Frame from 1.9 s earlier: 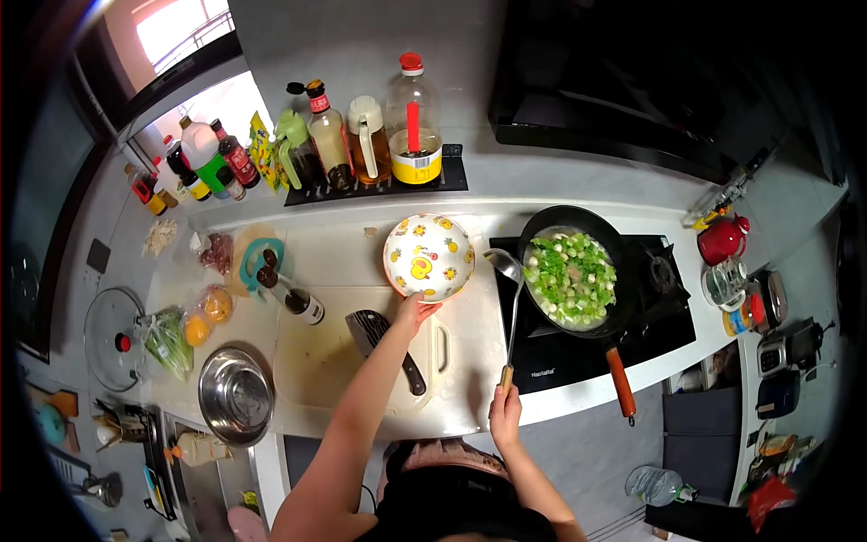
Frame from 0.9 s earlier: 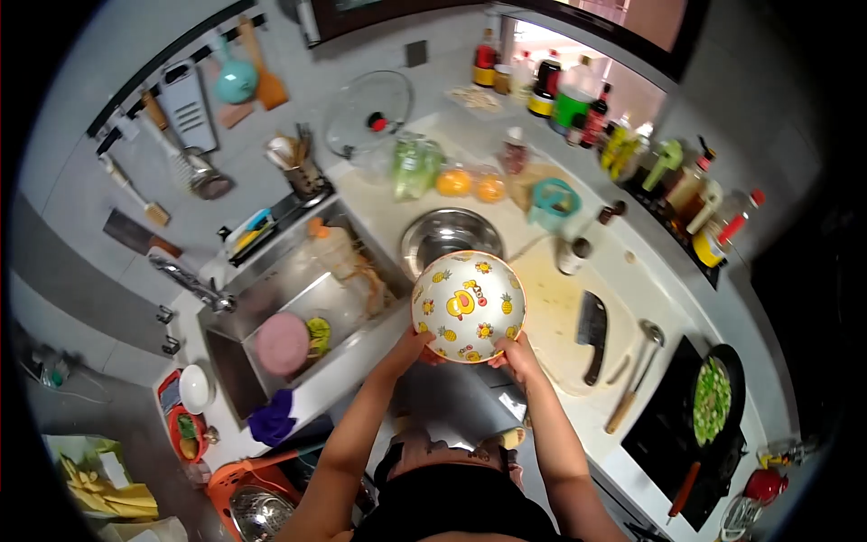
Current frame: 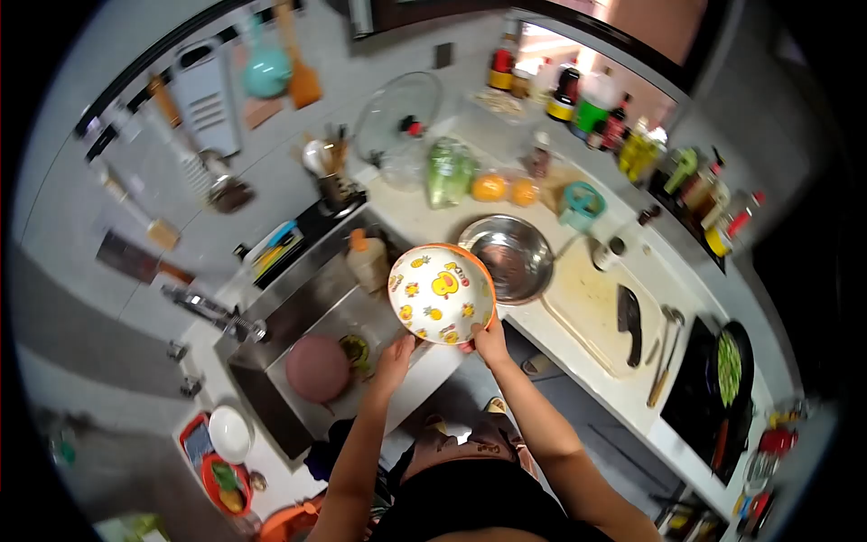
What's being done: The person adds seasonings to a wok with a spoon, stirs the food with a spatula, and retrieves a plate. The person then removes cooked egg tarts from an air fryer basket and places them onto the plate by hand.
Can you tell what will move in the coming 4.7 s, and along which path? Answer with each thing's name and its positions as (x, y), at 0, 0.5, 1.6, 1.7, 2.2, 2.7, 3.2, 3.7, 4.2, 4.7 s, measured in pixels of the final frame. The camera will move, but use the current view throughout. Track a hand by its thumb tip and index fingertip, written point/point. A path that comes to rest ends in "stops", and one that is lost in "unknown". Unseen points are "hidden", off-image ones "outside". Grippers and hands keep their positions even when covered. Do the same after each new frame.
orange bowl with duck pattern: (442, 293) (615, 326) (686, 307) stops
steel ladle with wooden handle: (667, 355) (667, 355) (717, 359) (728, 365) (748, 393) (749, 425) (746, 389) (755, 391) (747, 406) (756, 370)
left hand: (410, 342)/(401, 329) (582, 349)/(582, 339) (669, 312)/(665, 312) (669, 316)/(665, 317) (675, 348)/(672, 336) (667, 391)/(671, 383) (672, 386)/(675, 383) (670, 387)/(672, 381) (674, 389)/(678, 383) (660, 394)/(663, 378)
right hand: (474, 326)/(476, 307) (633, 368)/(623, 365) (699, 390)/(701, 392) (710, 395)/(711, 398) (740, 424)/(744, 420) (744, 460)/(748, 453) (744, 417)/(747, 411) (750, 417)/(752, 415) (754, 427)/(749, 425) (756, 394)/(758, 388)

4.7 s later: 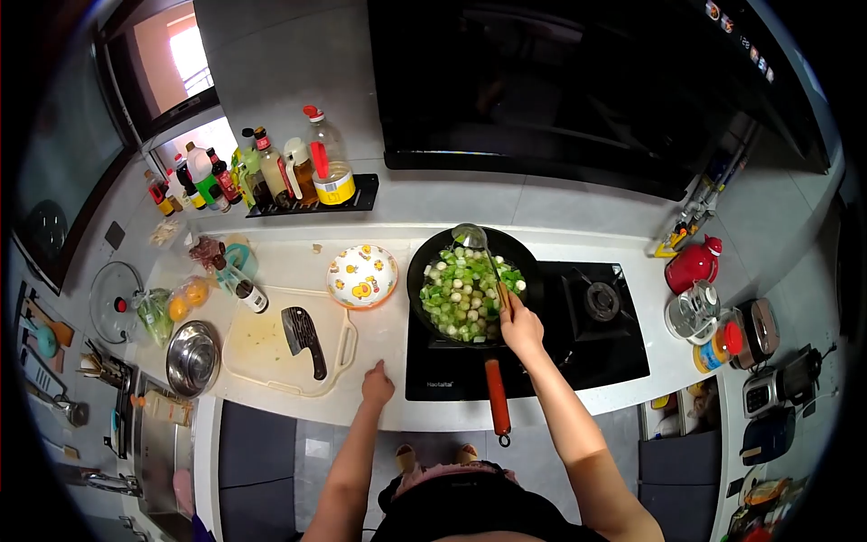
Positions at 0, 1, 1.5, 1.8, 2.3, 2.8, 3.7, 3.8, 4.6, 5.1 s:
steel ladle with wooden handle: (494, 274) (524, 347) (498, 321) (498, 294) (523, 332) (493, 306) (500, 337) (492, 330) (473, 294) (518, 344)
right hand: (505, 309)/(513, 294) (558, 394)/(560, 374) (521, 358)/(520, 339) (519, 333)/(519, 315) (540, 362)/(535, 358) (514, 336)/(505, 335) (534, 352)/(520, 354) (528, 350)/(514, 350) (492, 335)/(490, 312) (551, 395)/(553, 376)

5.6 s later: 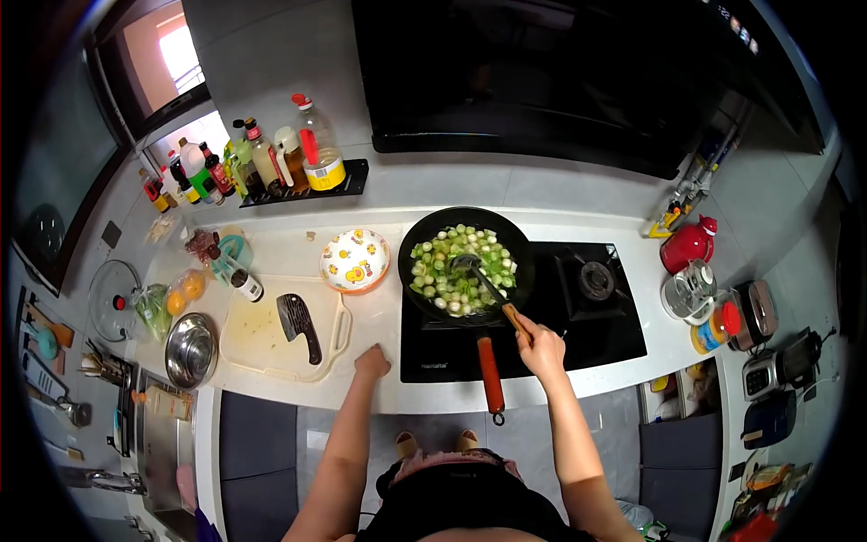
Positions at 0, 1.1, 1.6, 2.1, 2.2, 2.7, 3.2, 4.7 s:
steel ladle with wooden handle: (494, 294) (488, 297) (505, 261) (487, 304) (491, 298) (482, 298) (431, 297) (368, 334)
right hand: (521, 336)/(521, 317) (513, 317)/(503, 320) (513, 298)/(520, 283) (515, 327)/(503, 328) (507, 332)/(500, 324) (496, 357)/(510, 338) (424, 374)/(436, 357) (449, 429)/(447, 426)

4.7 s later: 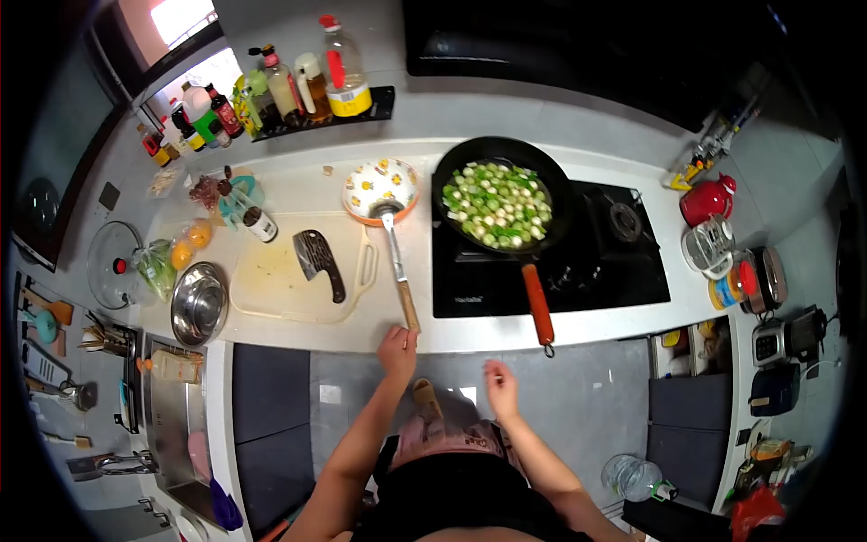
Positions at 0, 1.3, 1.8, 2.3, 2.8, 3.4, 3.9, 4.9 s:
pull-out dish rack drawer: hidden (543, 365) (546, 387) (549, 378) stops
dark blue plate: hidden hidden (550, 373) (550, 373) (542, 365) (558, 392) (650, 430) (746, 388)
left hand: (412, 331)/(409, 333) (487, 425)/(491, 416) (493, 431)/(498, 424) (481, 427)/(485, 420) (498, 419)/(501, 412) (519, 416)/(523, 408) (619, 426)/(624, 418) (743, 383)/(740, 379)
right hand: (489, 368)/(486, 365) (594, 376)/(582, 377) (581, 418)/(577, 415) (545, 422)/(548, 412) (539, 376)/(547, 373) (557, 390)/(568, 386) (647, 448)/(647, 452) (745, 408)/(742, 406)

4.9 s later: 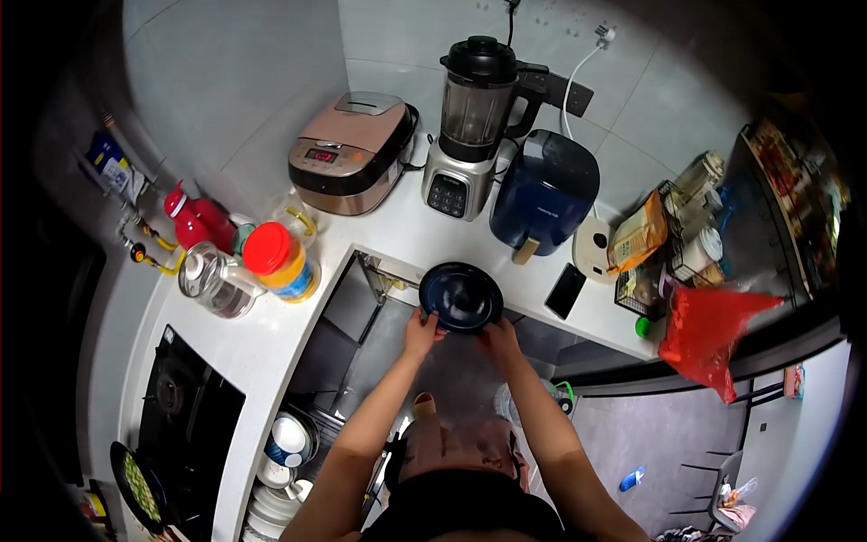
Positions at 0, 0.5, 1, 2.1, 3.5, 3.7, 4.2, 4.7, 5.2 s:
dark blue plate: (461, 297) (462, 249) stops
yellow jar with red lid: (280, 262) (280, 262) (280, 262) (280, 262) (384, 333) (428, 323) (446, 292) hidden hidden
dark grey cabinet door: hidden hidden (510, 326) (489, 343) (502, 358) stops
left hand: (435, 313)/(431, 307) (439, 270)/(430, 264) (448, 298)/(443, 284) (454, 384)/(460, 370) (378, 363)/(376, 349) (413, 345)/(401, 327) (440, 299)/(435, 287) (406, 354)/(405, 340) (450, 366)/(454, 353)
right hand: (485, 323)/(484, 320) (483, 266)/(487, 261) (505, 303)/(506, 289) (471, 349)/(468, 337) (387, 362)/(412, 335) (421, 352)/(440, 334) (446, 306)/(457, 294) (440, 342)/(450, 326) (505, 369)/(530, 361)

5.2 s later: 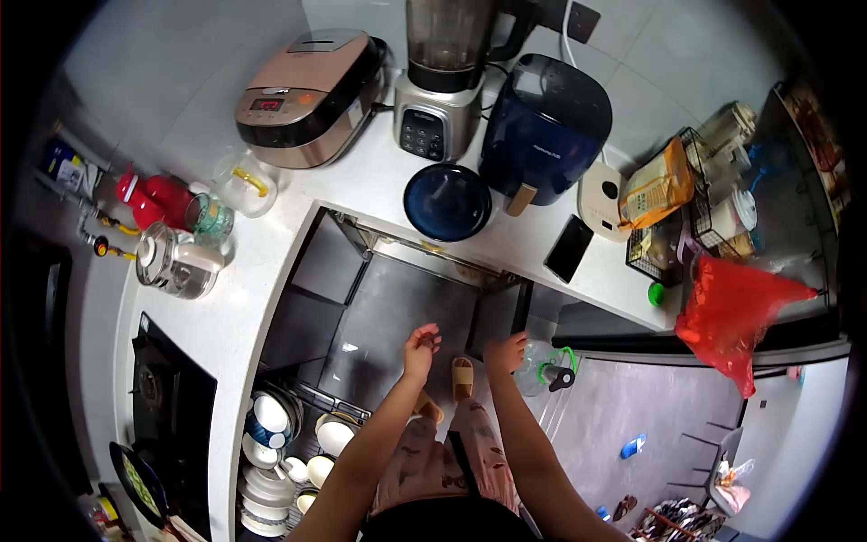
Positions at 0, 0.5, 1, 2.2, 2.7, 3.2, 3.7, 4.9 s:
dark blue plate: (447, 202) (447, 202) (447, 202) (460, 186) (475, 168) stops
dark grey cabinet door: (499, 320) (456, 296) (456, 296) hidden hidden hidden hidden hidden
black power plug with cord: hidden hidden hidden (566, 58) (548, 27) (539, 18) (559, 30) outside
left hand: (431, 340)/(435, 325) (326, 319)/(313, 302) (323, 311)/(311, 296) (429, 180)/(418, 166) (554, 25)/(543, 29) (548, 31)/(536, 31) (557, 40)/(543, 31) outside
right hand: (496, 342)/(527, 332) (404, 316)/(406, 293) (398, 318)/(397, 303) (564, 160)/(563, 167) (543, 12)/(549, 35) (531, 7)/(544, 24) (549, 14)/(560, 35) outside

